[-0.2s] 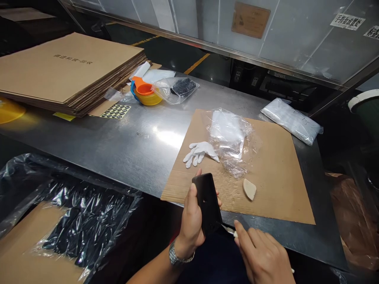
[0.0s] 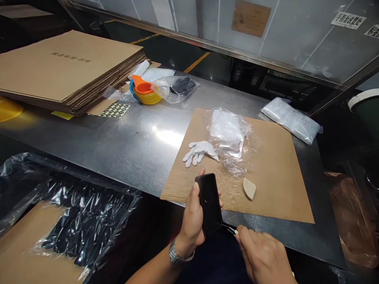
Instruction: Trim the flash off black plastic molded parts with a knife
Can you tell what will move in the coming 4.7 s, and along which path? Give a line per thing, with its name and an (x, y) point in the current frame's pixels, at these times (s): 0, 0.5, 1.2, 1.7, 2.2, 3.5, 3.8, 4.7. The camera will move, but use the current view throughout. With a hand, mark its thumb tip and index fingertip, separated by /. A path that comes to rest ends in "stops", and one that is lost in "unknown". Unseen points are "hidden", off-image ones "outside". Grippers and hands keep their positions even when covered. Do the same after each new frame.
black plastic molded housing: (209, 204) (210, 203) (212, 201) (213, 201) (210, 204) (225, 215) (230, 235) (227, 221)
metal trimming knife: (239, 234) (237, 232) (236, 238) (235, 250) (235, 231) (236, 219) (249, 205) (243, 221)
left hand: (198, 181)/(202, 172) (199, 182)/(202, 171) (197, 182)/(202, 170) (201, 180)/(207, 173) (193, 189)/(196, 174) (223, 194)/(232, 195) (227, 202)/(242, 225) (225, 193)/(230, 187)
right hand: (241, 235)/(239, 237) (239, 235)/(238, 237) (224, 236)/(220, 231) (224, 243)/(220, 247) (217, 229)/(224, 214) (223, 225)/(234, 228) (236, 205)/(235, 207) (228, 233)/(239, 193)

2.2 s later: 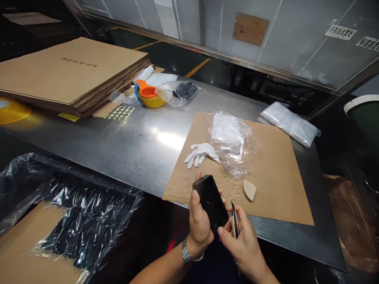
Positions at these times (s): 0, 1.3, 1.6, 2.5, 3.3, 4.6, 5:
black plastic molded housing: (211, 204) (225, 215) (231, 234) (227, 221) (236, 208) (230, 226) (229, 225)
metal trimming knife: (236, 230) (236, 219) (249, 205) (243, 221) (271, 220) (244, 223) (246, 221)
left hand: (195, 188)/(198, 174) (223, 194)/(233, 195) (228, 202)/(242, 225) (226, 193)/(230, 188) (231, 217)/(235, 192) (229, 219)/(219, 198) (228, 216)/(220, 196)
right hand: (218, 228)/(225, 213) (224, 224)/(235, 227) (236, 205)/(236, 207) (228, 232)/(239, 193) (257, 204)/(251, 200) (243, 227)/(238, 210) (245, 225)/(240, 209)

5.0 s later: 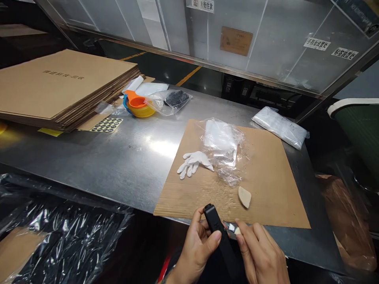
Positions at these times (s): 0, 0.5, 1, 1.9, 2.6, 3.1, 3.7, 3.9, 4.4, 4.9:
black plastic molded housing: (223, 240) (215, 239) (222, 233) (226, 242) stops
metal trimming knife: (240, 234) (246, 225) (267, 224) (242, 238) stops
left hand: (221, 231)/(214, 208) (214, 222)/(217, 213) (223, 216)/(222, 207) (224, 234)/(218, 213) (225, 234)/(218, 213) stops
right hand: (240, 239)/(234, 221) (246, 225)/(242, 213) (261, 216)/(261, 225) (242, 241)/(237, 243) (242, 240)/(237, 238) (241, 239)/(237, 241) (242, 239)/(236, 241) (242, 241)/(237, 243) stops

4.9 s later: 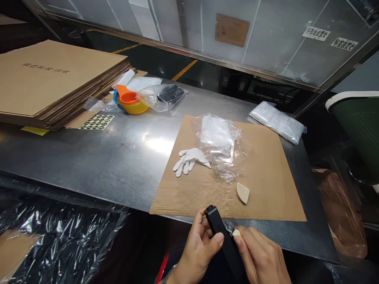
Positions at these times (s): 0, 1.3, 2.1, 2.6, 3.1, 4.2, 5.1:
black plastic molded housing: (224, 241) (225, 243) (225, 244) (226, 247) (226, 248) (228, 257) (218, 227)
metal trimming knife: (239, 236) (238, 233) (241, 225) (248, 224) (248, 220) (257, 237) (268, 206)
left hand: (223, 233)/(217, 212) (224, 236)/(218, 211) (223, 238)/(218, 214) (227, 244)/(224, 217) (227, 244)/(226, 219) (231, 253)/(233, 225) (214, 216)/(203, 204)
right hand: (239, 239)/(235, 241) (239, 236)/(232, 234) (242, 225)/(238, 234) (231, 223)/(228, 221) (234, 212)/(233, 221) (234, 241)/(228, 223) (261, 201)/(260, 197)

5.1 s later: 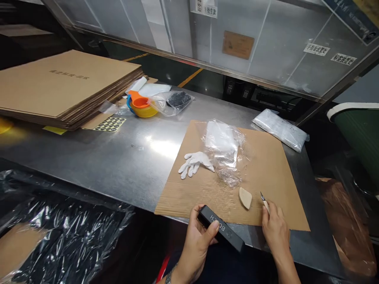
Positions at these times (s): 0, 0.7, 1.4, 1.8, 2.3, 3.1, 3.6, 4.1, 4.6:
black plastic molded housing: (221, 229) (220, 213) (227, 231) (228, 231) (228, 230) (227, 229) (226, 229) (222, 231) (220, 233)
metal trimming knife: (269, 211) (263, 217) stops
left hand: (217, 217)/(207, 206) (202, 210)/(202, 207) (212, 250)/(214, 228) (212, 254)/(205, 236) (211, 253)/(203, 237) (217, 271)/(204, 247) (215, 270)/(212, 234) (215, 271)/(206, 269) (215, 268)/(206, 271)
right hand: (263, 206)/(262, 203) (238, 212)/(234, 202) (246, 216)/(240, 209) (247, 217)/(241, 208) (247, 216)/(241, 208) (243, 212)/(237, 204) (241, 210)/(236, 202) (234, 207)/(230, 201) (232, 207)/(229, 200)

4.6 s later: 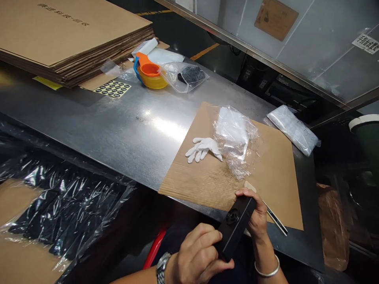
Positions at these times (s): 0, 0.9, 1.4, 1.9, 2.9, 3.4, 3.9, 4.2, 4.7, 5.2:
black plastic molded housing: (235, 227) (224, 192) (225, 193) (225, 193) (225, 193) (224, 193) (225, 207) (226, 214) (227, 222) (217, 236)
small clear plastic bag: hidden hidden hidden hidden (246, 148) (228, 171) (219, 188) (226, 195) (184, 164) (221, 197)
left hand: (228, 261)/(220, 263) (222, 201)/(217, 196) (215, 185)/(210, 177) (233, 164)/(238, 163) (251, 148)/(241, 140) (216, 167)/(220, 165) (210, 186)/(215, 186) (212, 200)/(217, 199) (190, 181)/(198, 173) (215, 205)/(218, 206)
right hand: (245, 202)/(243, 196) (241, 154)/(240, 154) (237, 151)/(237, 147) (238, 147)/(238, 144) (256, 144)/(254, 143) (230, 190)/(231, 189) unknown

